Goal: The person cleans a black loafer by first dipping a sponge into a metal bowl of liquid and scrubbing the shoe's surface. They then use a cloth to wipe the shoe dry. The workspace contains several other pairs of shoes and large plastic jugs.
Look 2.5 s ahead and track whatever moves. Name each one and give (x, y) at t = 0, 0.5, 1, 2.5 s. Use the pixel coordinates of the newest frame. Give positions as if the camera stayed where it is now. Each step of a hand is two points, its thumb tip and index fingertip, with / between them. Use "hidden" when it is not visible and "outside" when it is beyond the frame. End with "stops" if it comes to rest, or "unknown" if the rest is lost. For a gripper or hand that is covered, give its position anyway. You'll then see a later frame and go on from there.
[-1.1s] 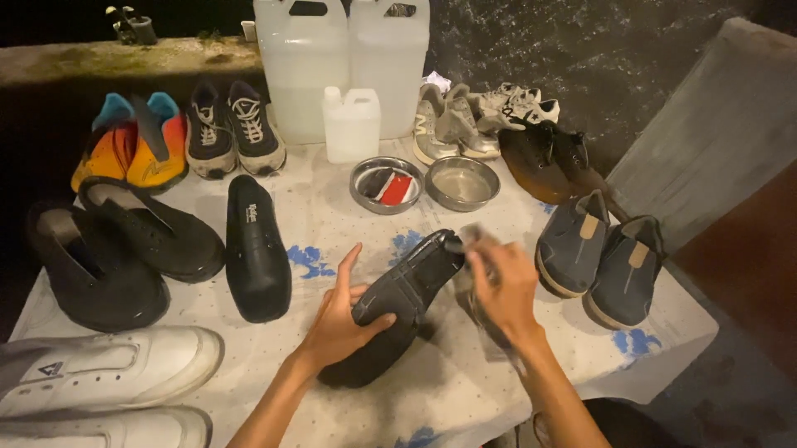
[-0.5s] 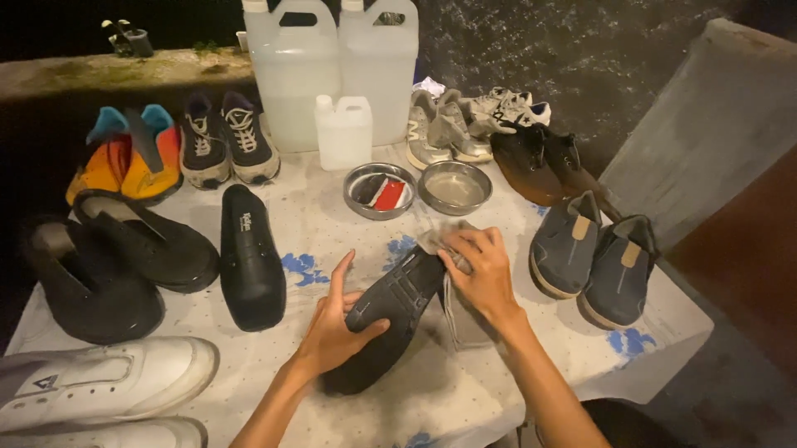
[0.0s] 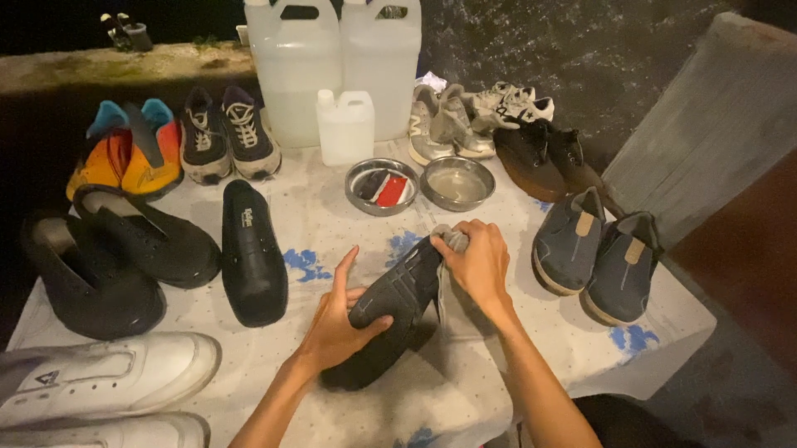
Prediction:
grey wiping cloth: (451, 255) (451, 269) (456, 279) (477, 302)
right hand: (434, 239)/(453, 236) (452, 259)/(430, 240) (465, 287)/(439, 242) (462, 294)/(453, 269)

